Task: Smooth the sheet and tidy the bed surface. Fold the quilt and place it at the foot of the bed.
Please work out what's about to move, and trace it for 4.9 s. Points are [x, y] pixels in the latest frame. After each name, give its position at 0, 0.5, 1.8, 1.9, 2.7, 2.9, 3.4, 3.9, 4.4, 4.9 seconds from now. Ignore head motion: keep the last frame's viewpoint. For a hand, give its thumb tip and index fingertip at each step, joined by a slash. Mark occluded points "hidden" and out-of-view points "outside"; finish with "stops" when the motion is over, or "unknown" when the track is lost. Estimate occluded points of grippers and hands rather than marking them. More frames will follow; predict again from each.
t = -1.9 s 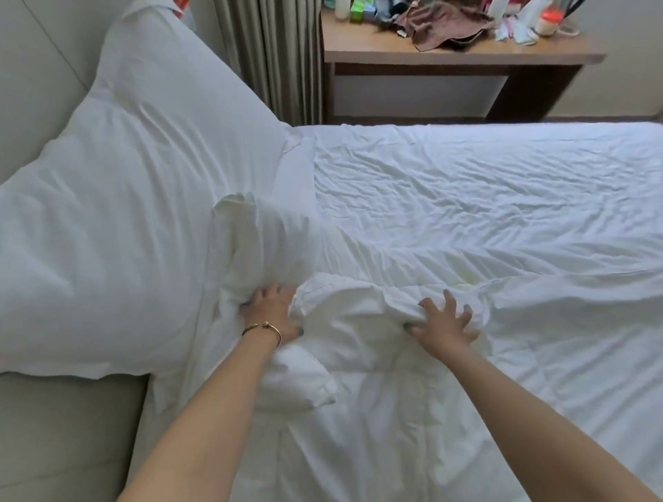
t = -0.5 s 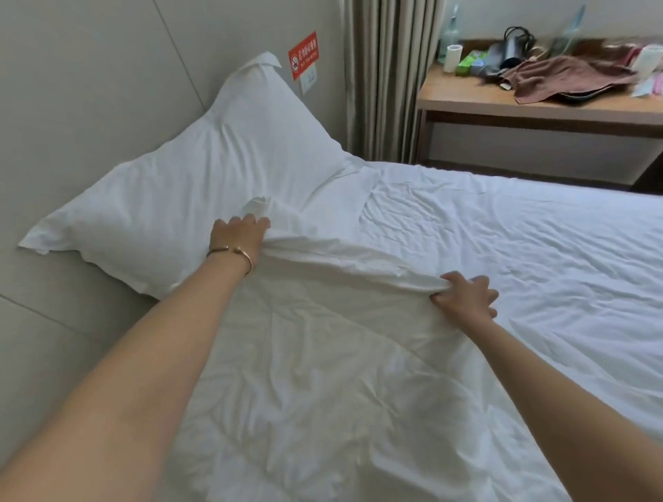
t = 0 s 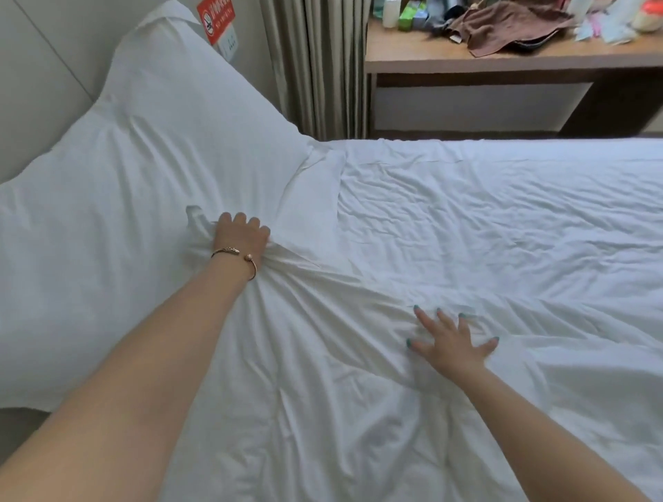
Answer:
white quilt: [383, 409] [375, 415] [592, 458] [594, 460] [607, 459] [596, 454] [547, 447] [504, 437] [540, 431] [587, 453]
left hand: [253, 236]/[262, 227] [264, 266]/[268, 246] [553, 426]/[509, 346] [555, 425]/[510, 344] [558, 350]/[537, 296] [565, 360]/[531, 317] [477, 301]/[479, 280] [442, 311]/[433, 286] [480, 351]/[458, 318] [481, 349]/[460, 317]
right hand: [407, 338]/[419, 304] [398, 347]/[407, 318] [587, 408]/[596, 357] [585, 409]/[597, 357] [639, 359]/outside [610, 363]/[614, 334] [570, 332]/[573, 301] [496, 338]/[503, 317] [556, 362]/[579, 331] [577, 353]/[567, 337]

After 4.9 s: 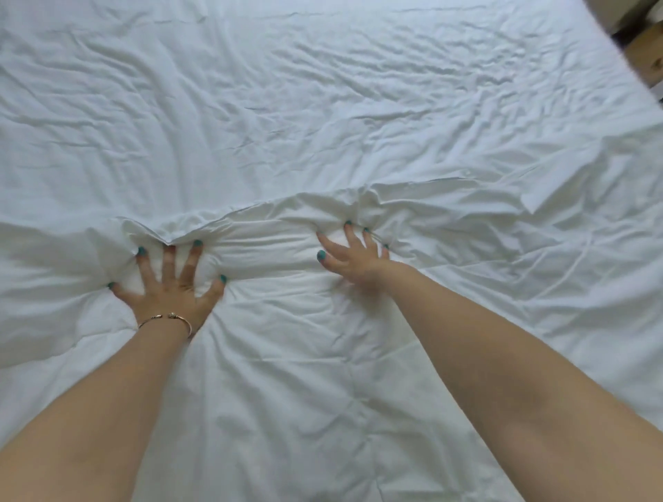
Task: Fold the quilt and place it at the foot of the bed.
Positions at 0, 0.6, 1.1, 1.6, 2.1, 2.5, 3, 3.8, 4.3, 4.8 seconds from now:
white quilt: [331, 357] [540, 283] [528, 276] [523, 271] [516, 263] [551, 285] [549, 278] [593, 246] [610, 236] [556, 232]
left hand: [218, 279]/[191, 245] [540, 193]/[504, 164] [496, 191]/[485, 178] [515, 204]/[489, 174] [490, 212]/[471, 182] [497, 207]/[478, 178] [499, 205]/[477, 179] [589, 182]/[566, 174] [601, 176]/[577, 154] [580, 176]/[554, 155]
right hand: [317, 253]/[320, 236] [573, 209]/[578, 156] [573, 184]/[562, 168] [535, 195]/[538, 167] [520, 195]/[525, 169] [550, 228]/[561, 197] [571, 224]/[582, 199] [606, 178]/[612, 159] [613, 162]/[608, 142] [592, 166]/[588, 146]

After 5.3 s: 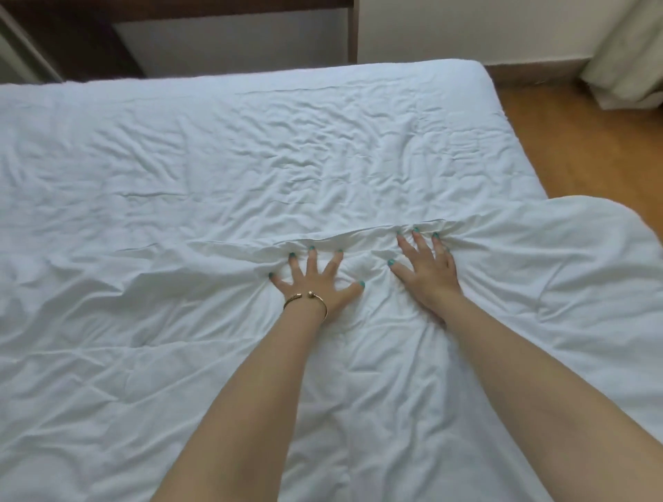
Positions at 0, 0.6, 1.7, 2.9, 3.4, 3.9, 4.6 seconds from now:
white quilt: [321, 378] [266, 416] [385, 467] [469, 436] outside outside outside
left hand: [359, 281]/[339, 251] [411, 447]/[378, 389] outside/[556, 458] [651, 494]/[581, 399] outside/[601, 416] outside/[231, 468] [60, 485]/[61, 418]
right hand: [392, 263]/[399, 237] [426, 429]/[442, 378] outside outside outside outside/[315, 344] [101, 485]/[104, 422]

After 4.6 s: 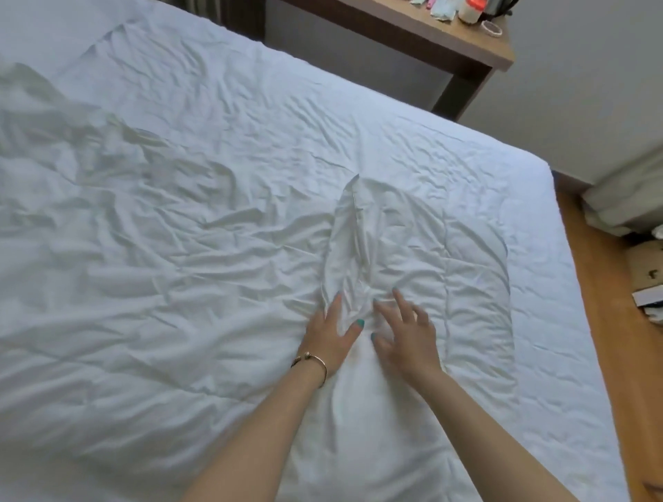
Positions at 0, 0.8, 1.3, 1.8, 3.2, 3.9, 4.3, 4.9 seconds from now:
white quilt: [264, 305] [304, 311] [319, 296] [362, 313] [312, 312] [360, 312] [357, 319] [330, 306]
left hand: [363, 323]/[339, 290] [394, 320]/[396, 280] [425, 290]/[400, 261] [406, 255]/[391, 221] [377, 396]/[375, 357] [368, 379]/[367, 343] [366, 378]/[369, 343] [372, 375]/[370, 342]
right hand: [374, 333]/[375, 300] [413, 354]/[434, 329] [457, 300]/[460, 295] [409, 251]/[429, 235] [437, 423]/[446, 391] [426, 412]/[449, 399] stops

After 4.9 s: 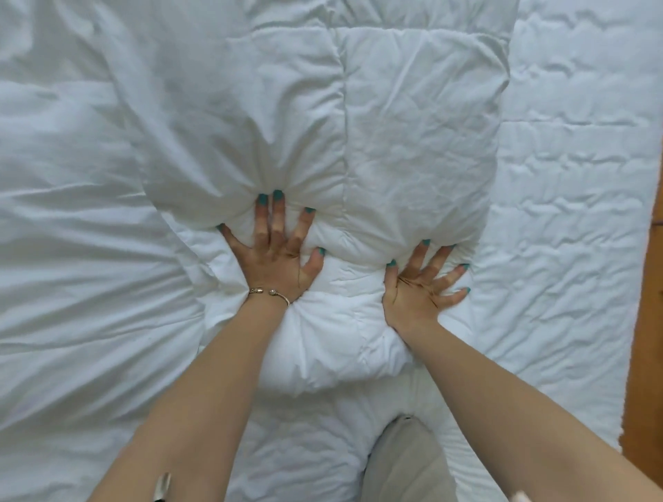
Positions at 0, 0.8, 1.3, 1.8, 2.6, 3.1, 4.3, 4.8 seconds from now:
white quilt: [228, 166] [159, 175] [15, 241] outside outside outside outside [17, 243]
left hand: [318, 244]/[305, 201] [304, 268]/[300, 218] [68, 343]/[60, 298] outside outside outside outside outside
right hand: [392, 263]/[432, 239] [405, 277]/[440, 256] [87, 300]/[101, 246] outside outside outside outside outside

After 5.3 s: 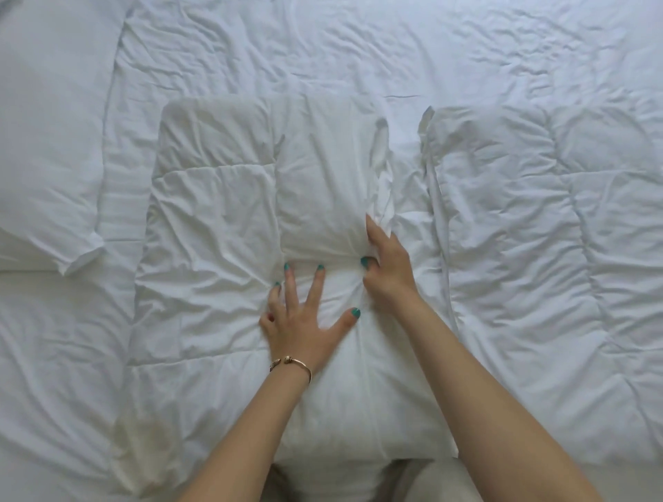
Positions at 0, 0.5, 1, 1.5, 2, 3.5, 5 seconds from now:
white quilt: [420, 279] [419, 284] [414, 277] [421, 283] [420, 274] [434, 293] [187, 250]
left hand: [356, 311]/[322, 266] [321, 317]/[314, 282] [359, 303]/[340, 277] [510, 268]/[465, 230] [461, 266]/[468, 228] [589, 316]/[559, 263] [83, 284]/[92, 260]
right hand: [374, 264]/[365, 213] [332, 345]/[366, 278] [389, 322]/[407, 283] [482, 343]/[502, 283] [462, 341]/[465, 287] outside [87, 288]/[119, 234]

